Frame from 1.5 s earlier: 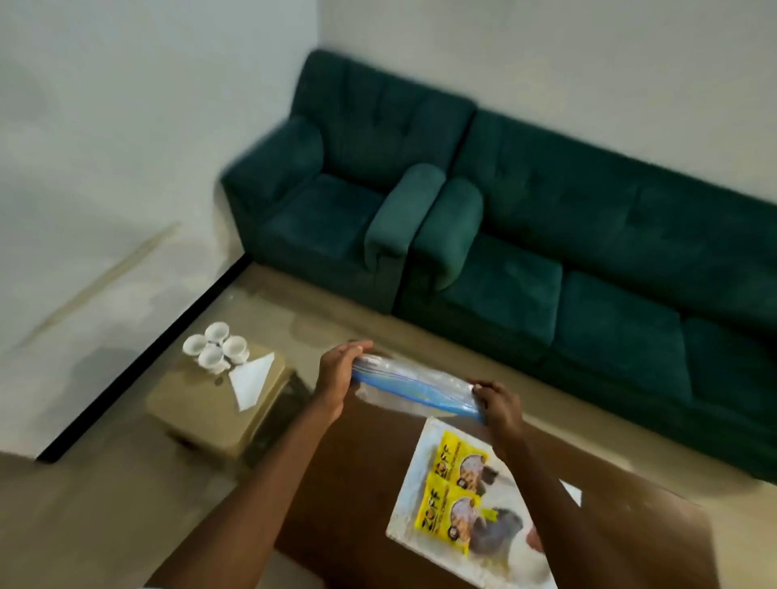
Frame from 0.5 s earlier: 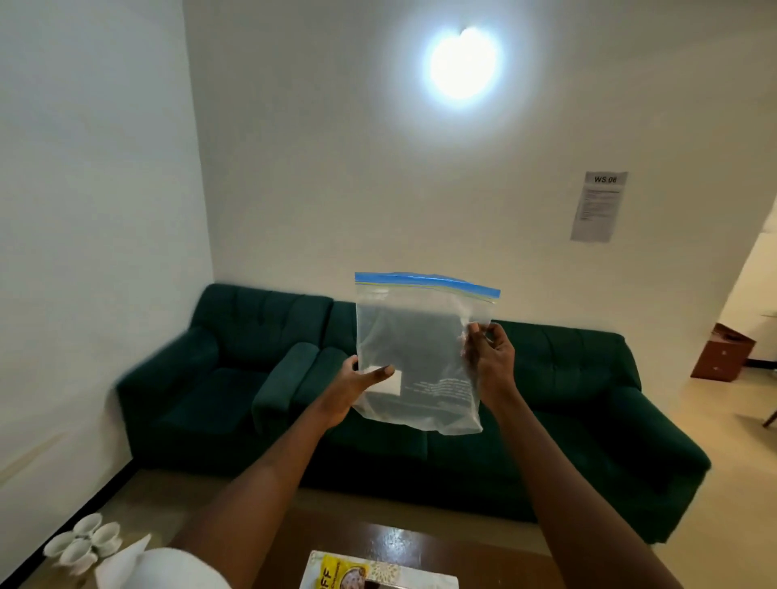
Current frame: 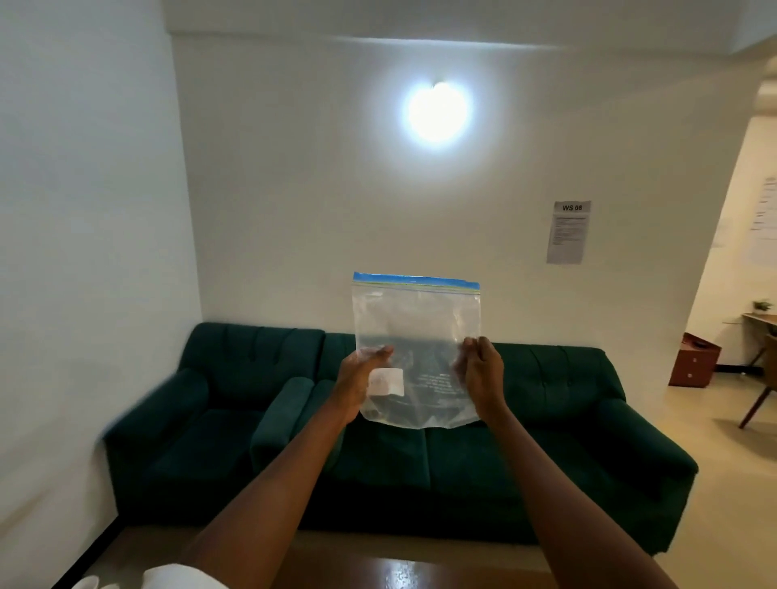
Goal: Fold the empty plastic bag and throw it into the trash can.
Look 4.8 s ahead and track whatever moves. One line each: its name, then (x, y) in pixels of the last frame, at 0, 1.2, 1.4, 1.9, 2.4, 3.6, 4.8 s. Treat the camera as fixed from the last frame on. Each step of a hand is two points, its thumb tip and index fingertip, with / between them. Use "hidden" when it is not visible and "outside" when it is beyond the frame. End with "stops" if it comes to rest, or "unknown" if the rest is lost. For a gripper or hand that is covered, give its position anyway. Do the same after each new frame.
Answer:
clear zip bag with blue seal: (418, 351) (419, 351) (410, 363) (409, 371) (416, 376) (426, 363) outside
left hand: (388, 351)/(389, 359) (379, 349)/(367, 322) (376, 343)/(363, 334) (377, 362)/(373, 353) (376, 334)/(369, 326) (372, 354)/(407, 383) outside
right hand: (471, 341)/(462, 355) (462, 334)/(466, 321) (452, 364)/(460, 340) (458, 363)/(463, 364) (434, 379)/(435, 373) (460, 396)/(445, 374) outside

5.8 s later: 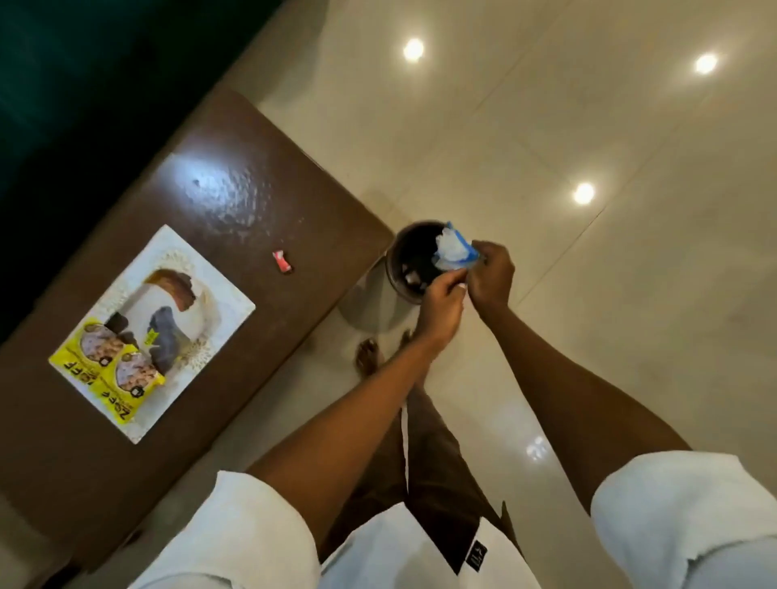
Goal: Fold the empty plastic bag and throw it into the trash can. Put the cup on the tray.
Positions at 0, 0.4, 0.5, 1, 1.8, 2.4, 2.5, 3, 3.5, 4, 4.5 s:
clear zip bag with blue seal: (453, 249) (440, 265) (435, 266) (435, 266) hidden hidden hidden hidden hidden hidden hidden
left hand: (461, 298)/(464, 282) (451, 320)/(451, 305) (453, 325)/(453, 311) (415, 361)/(418, 344) outside outside outside outside outside outside outside
right hand: (481, 263)/(476, 252) (471, 286)/(473, 270) (477, 299)/(477, 283) (422, 336)/(420, 321) outside outside outside outside outside outside outside

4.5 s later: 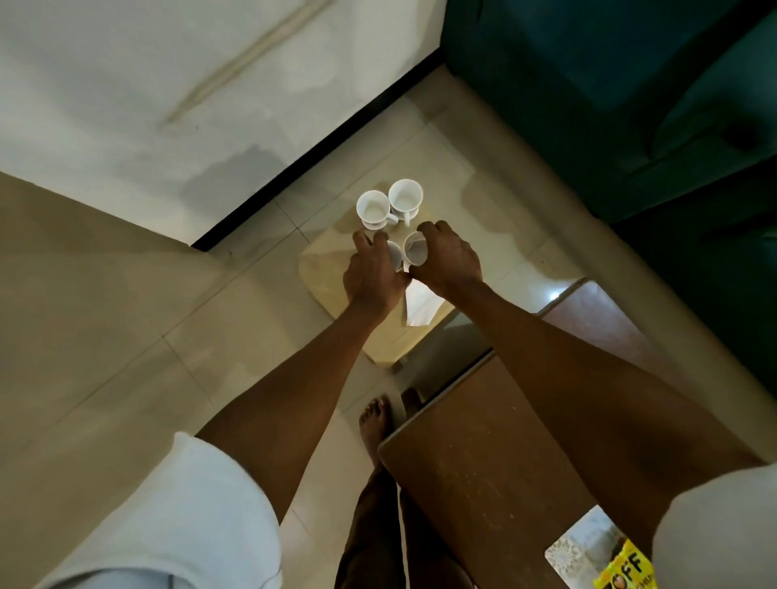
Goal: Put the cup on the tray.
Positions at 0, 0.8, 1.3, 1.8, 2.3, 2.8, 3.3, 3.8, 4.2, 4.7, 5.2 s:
small white cup: (391, 255) hidden hidden hidden outside outside outside outside stops
small white cup: (416, 249) hidden hidden hidden outside outside outside outside stops

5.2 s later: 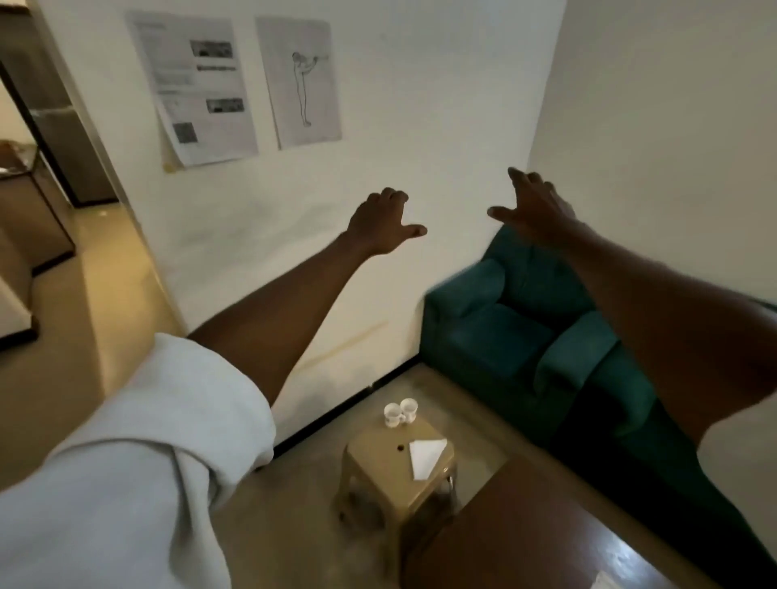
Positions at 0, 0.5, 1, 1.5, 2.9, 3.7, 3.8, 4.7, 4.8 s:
small white cup: (392, 414) (392, 414) (392, 414) (394, 414) (552, 246) outside outside outside outside
small white cup: (409, 409) (409, 409) (409, 409) (404, 411) (575, 250) outside outside outside outside
left hand: (425, 229)/(401, 200) (373, 296)/(358, 280) (393, 405)/(381, 385) (396, 422)/(392, 401) (555, 255)/(560, 239) outside outside outside outside
right hand: (491, 211)/(516, 169) (410, 285)/(422, 263) (402, 401)/(406, 378) (408, 424)/(399, 405) (580, 248)/(584, 233) outside outside outside outside

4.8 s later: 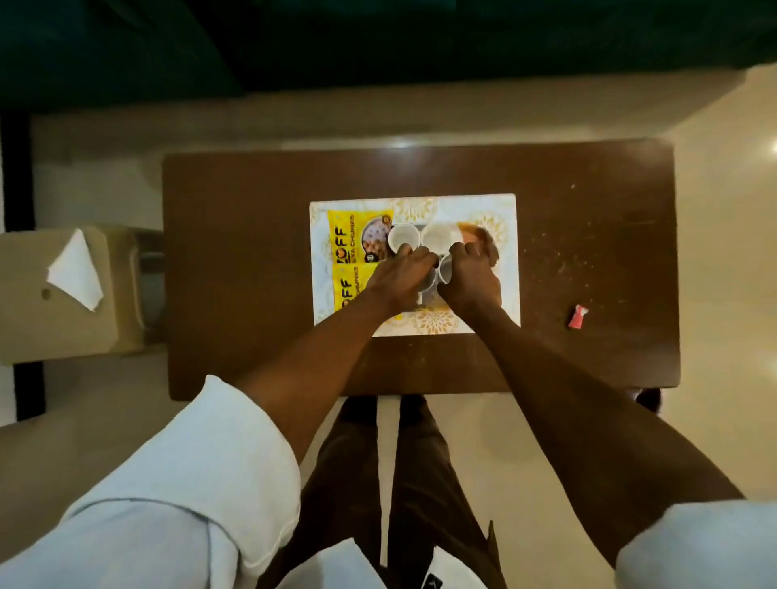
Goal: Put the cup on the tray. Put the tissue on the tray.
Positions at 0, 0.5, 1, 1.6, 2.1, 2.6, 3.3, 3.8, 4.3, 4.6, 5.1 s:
small white cup: (426, 278) (415, 289) (414, 286) (407, 286) stops
small white cup: (447, 270) (435, 281) stops
left hand: (411, 290)/(426, 267) (397, 300)/(417, 274) (393, 296)/(415, 269) (394, 309)/(418, 261) (443, 164)/(430, 60) unknown
right hand: (443, 283)/(454, 252) (429, 295)/(443, 265) (427, 297)/(441, 263) (419, 295)/(451, 265) (474, 164)/(519, 103) unknown

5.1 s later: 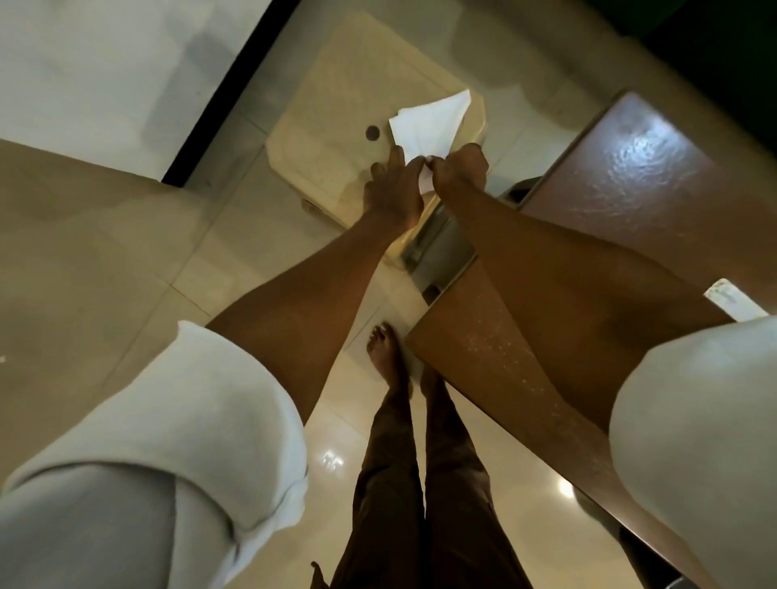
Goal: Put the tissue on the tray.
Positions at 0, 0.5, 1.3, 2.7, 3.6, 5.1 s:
folded white tissue: (429, 130) (447, 111) hidden hidden outside outside
left hand: (416, 192)/(419, 162) (406, 149)/(380, 145) unknown
right hand: (433, 156)/(456, 157) (456, 131)/(462, 132) unknown

